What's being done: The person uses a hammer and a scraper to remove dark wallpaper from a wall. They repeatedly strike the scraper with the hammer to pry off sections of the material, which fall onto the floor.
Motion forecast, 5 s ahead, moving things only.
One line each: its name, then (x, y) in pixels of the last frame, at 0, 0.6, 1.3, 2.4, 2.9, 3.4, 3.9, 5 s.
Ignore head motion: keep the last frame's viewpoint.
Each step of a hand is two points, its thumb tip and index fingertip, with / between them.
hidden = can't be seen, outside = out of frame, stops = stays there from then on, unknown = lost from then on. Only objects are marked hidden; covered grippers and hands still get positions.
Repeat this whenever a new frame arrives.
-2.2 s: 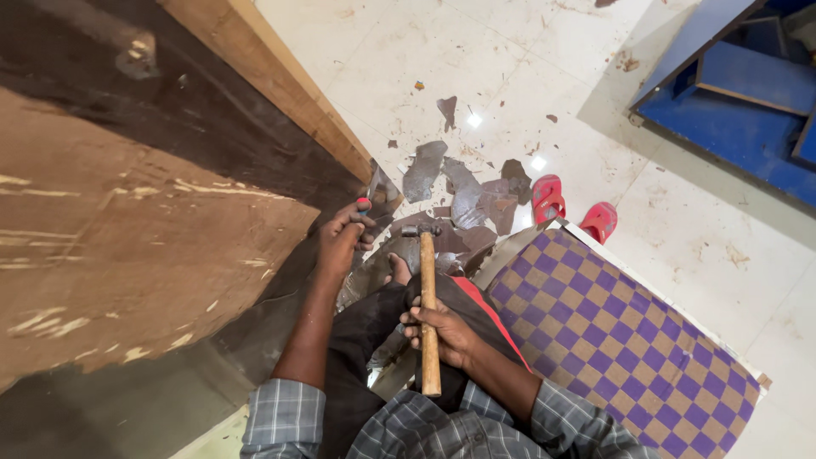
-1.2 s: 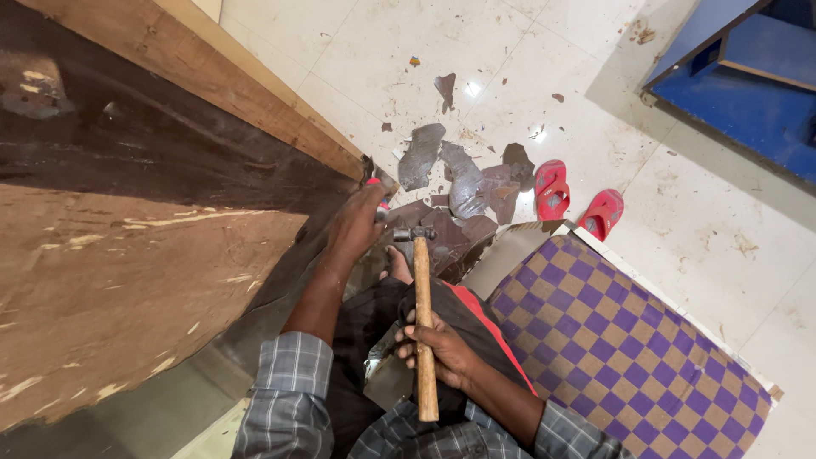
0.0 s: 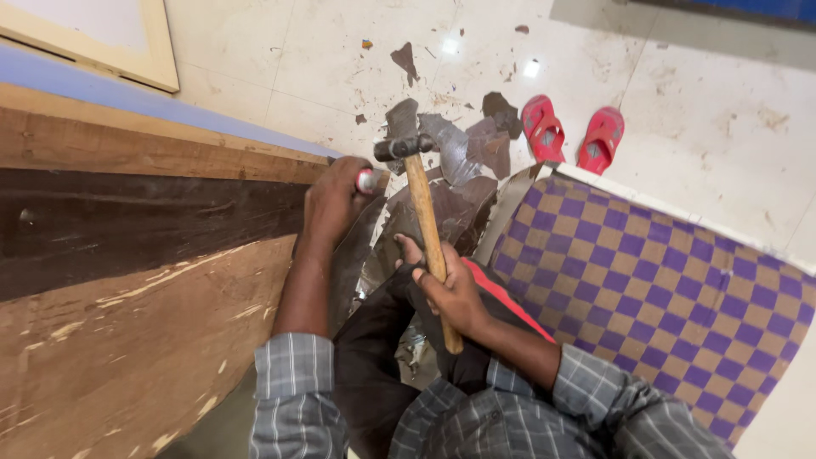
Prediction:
ball-peen hammer with wooden handle: (428, 232) (418, 224) (413, 227) (393, 252) (523, 208) (675, 208) (657, 200) (696, 74)
chisel scraper with blue and red handle: (363, 181) (331, 164) (341, 164) (335, 193) (344, 202) (459, 202) (578, 170) outside
left hand: (364, 191)/(364, 163) (342, 175)/(337, 151) (350, 176)/(347, 150) (354, 193)/(353, 178) (362, 210)/(350, 191) (479, 205)/(475, 187) (599, 177)/(600, 142) outside
right hand: (419, 274)/(421, 252) (416, 274)/(426, 259) (412, 276)/(422, 255) (413, 292)/(420, 268) (507, 244)/(516, 235) (639, 240)/(644, 237) (636, 234)/(650, 231) (682, 125)/(684, 125)

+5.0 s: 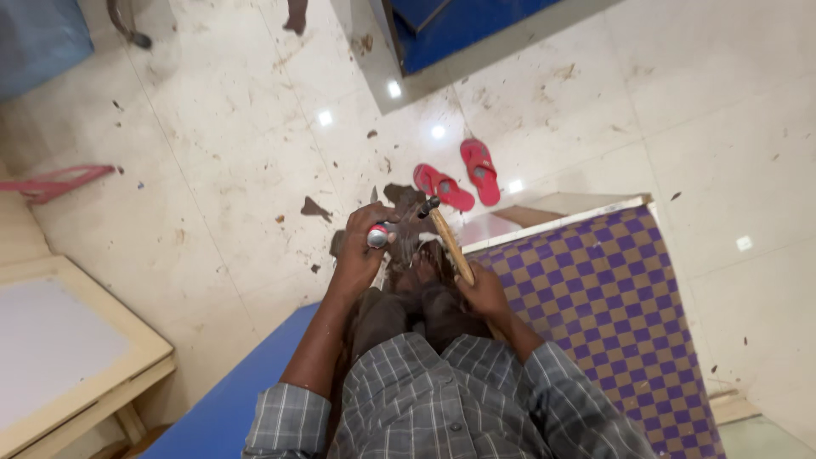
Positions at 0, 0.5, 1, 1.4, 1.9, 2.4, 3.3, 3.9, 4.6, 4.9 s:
ball-peen hammer with wooden handle: (449, 238) (486, 221) (527, 241) (560, 231) (530, 175) (528, 111) (444, 38) (424, 43) (386, 113) (347, 136)
chisel scraper with blue and red handle: (379, 233) (324, 104) (352, 58) (418, 77) (360, 106) (339, 98) (295, 85) (305, 102) (268, 186) (249, 212)
left hand: (395, 235)/(394, 218) (319, 100)/(315, 68) (378, 83)/(375, 33) (429, 91)/(428, 42) (382, 104)/(363, 92) (361, 105)/(354, 80) (329, 74)/(302, 66) (324, 74)/(297, 78) (287, 174)/(270, 174) (268, 200)/(247, 188)
right hand: (458, 279)/(462, 272) (464, 246)/(473, 249) (502, 251)/(505, 254) (530, 241)/(532, 245) (520, 200)/(528, 202) (520, 146)/(526, 146) (433, 70)/(449, 53) (434, 66)/(437, 57) (411, 136)/(410, 127) (368, 160)/(376, 154)

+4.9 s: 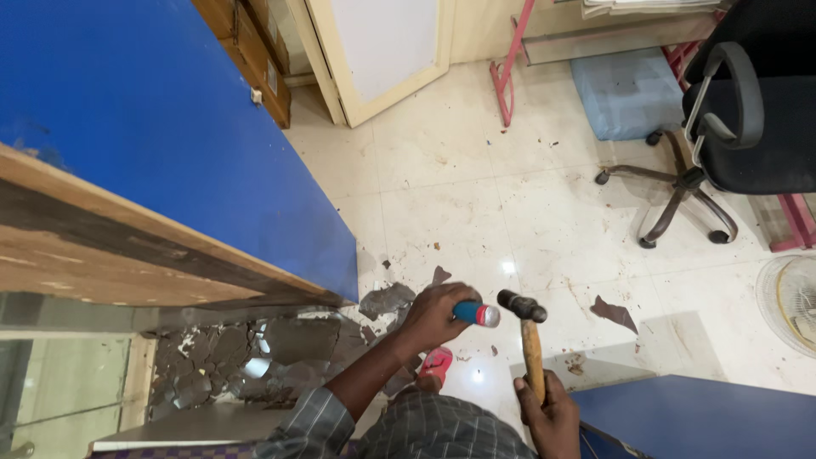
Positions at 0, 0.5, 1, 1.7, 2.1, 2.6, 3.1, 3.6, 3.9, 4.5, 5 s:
ball-peen hammer with wooden handle: (533, 360) (534, 311) (486, 197) (419, 141) (414, 139) (400, 192) (362, 240) (354, 268) (354, 291) (364, 291) (368, 277)
chisel scraper with blue and red handle: (459, 309) (483, 274) (434, 177) (379, 123) (385, 135) (366, 202) (313, 266) (294, 298) (304, 290) (300, 296) (308, 301)
left hand: (472, 321)/(477, 306) (496, 284)/(509, 240) (462, 181)/(451, 137) (397, 116)/(381, 99) (390, 131)/(368, 113) (373, 191)/(343, 182) (322, 247)/(303, 249) (301, 284)/(296, 293) (314, 282)/(301, 287) (311, 297)/(295, 294) (318, 299)/(310, 294)
right hand: (518, 384)/(524, 387) (529, 340)/(540, 331) (498, 213)/(498, 195) (425, 152)/(426, 148) (423, 147)/(424, 141) (414, 197)/(406, 195) (382, 245)/(382, 244) (361, 276)/(362, 275) (361, 297)/(364, 294) (381, 293)/(381, 289) (383, 287)/(385, 282)

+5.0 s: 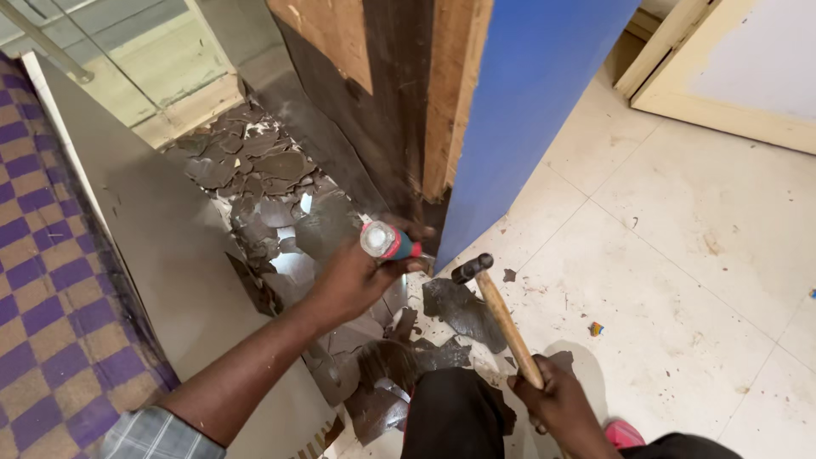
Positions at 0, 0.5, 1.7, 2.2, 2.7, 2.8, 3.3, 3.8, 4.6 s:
ball-peen hammer with wooden handle: (509, 331) (514, 312) (539, 371) (592, 439) outside (562, 457) (536, 455) (532, 451) outside
chisel scraper with blue and red handle: (398, 246) (404, 261) (469, 182) (532, 281) (522, 280) (520, 277) (505, 266) (510, 264) (512, 262)
left hand: (416, 264)/(417, 240) (432, 279)/(424, 256) (475, 228)/(497, 178) (537, 302)/(537, 286) (550, 300)/(532, 283) (537, 289)/(526, 278) (543, 285)/(512, 269) (550, 284)/(516, 268) (552, 281)/(520, 266)
right hand: (509, 379)/(519, 375) (509, 365)/(510, 366) (498, 409)/(505, 409) (508, 449)/(513, 452) outside outside outside outside (471, 456)/outside

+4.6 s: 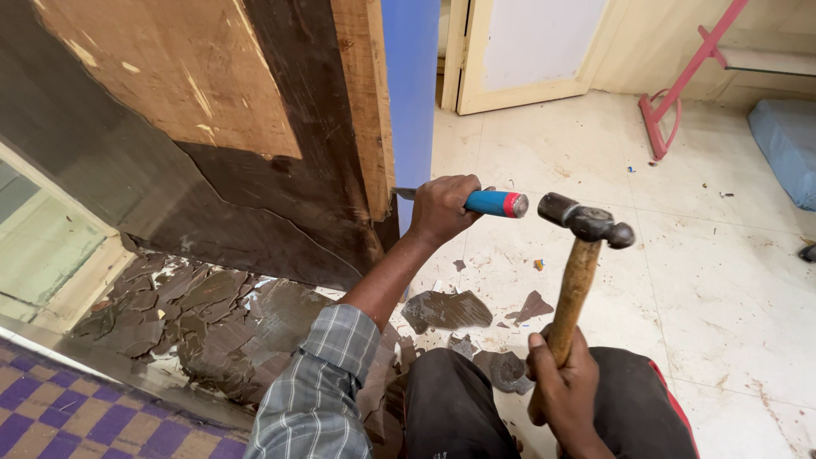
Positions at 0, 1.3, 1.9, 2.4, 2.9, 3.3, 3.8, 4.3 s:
ball-peen hammer with wooden handle: (571, 300) (583, 295) (547, 285) (583, 300) (585, 299) (585, 304) (587, 303) (595, 287)
chisel scraper with blue and red handle: (464, 200) (458, 214) (456, 205) (457, 204) (452, 202) (452, 199) (455, 207) (419, 185)
left hand: (495, 194)/(471, 199) (483, 205)/(465, 210) (480, 206)/(463, 200) (484, 201)/(464, 199) (484, 196)/(459, 197) (483, 191)/(460, 196) (481, 202)/(467, 205) (429, 189)/(441, 179)
right hand: (532, 338)/(537, 341) (540, 341)/(542, 344) (525, 335)/(530, 341) (540, 340)/(542, 339) (544, 337)/(546, 339) (542, 336)/(543, 339) (538, 334)/(540, 337) (558, 328)/(561, 329)

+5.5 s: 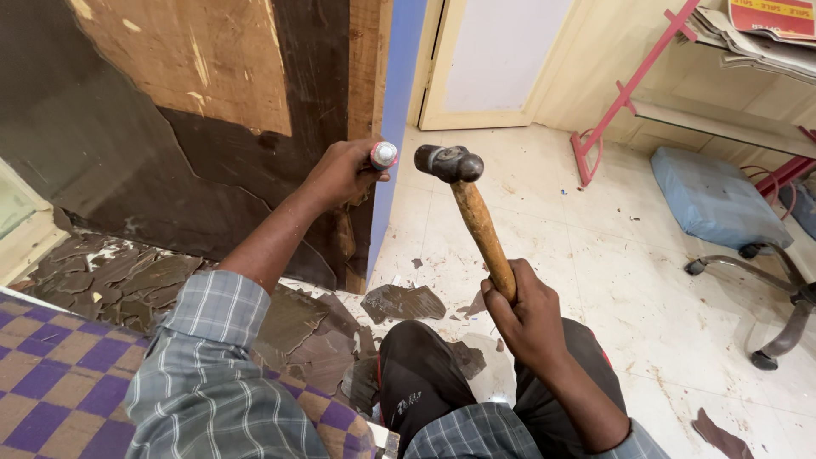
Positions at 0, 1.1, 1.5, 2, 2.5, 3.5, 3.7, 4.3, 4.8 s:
ball-peen hammer with wooden handle: (482, 232) (453, 214) (463, 185) (449, 173) (449, 164) (487, 129) (458, 180) (479, 163) (469, 183)
right hand: (487, 284)/(494, 279) (479, 263)/(486, 247) (485, 245)/(497, 230) (480, 234)/(501, 228) (484, 225)/(503, 221) (502, 216)/(526, 213) (488, 231)/(511, 229) (502, 238)/(522, 232) (495, 244)/(513, 235)

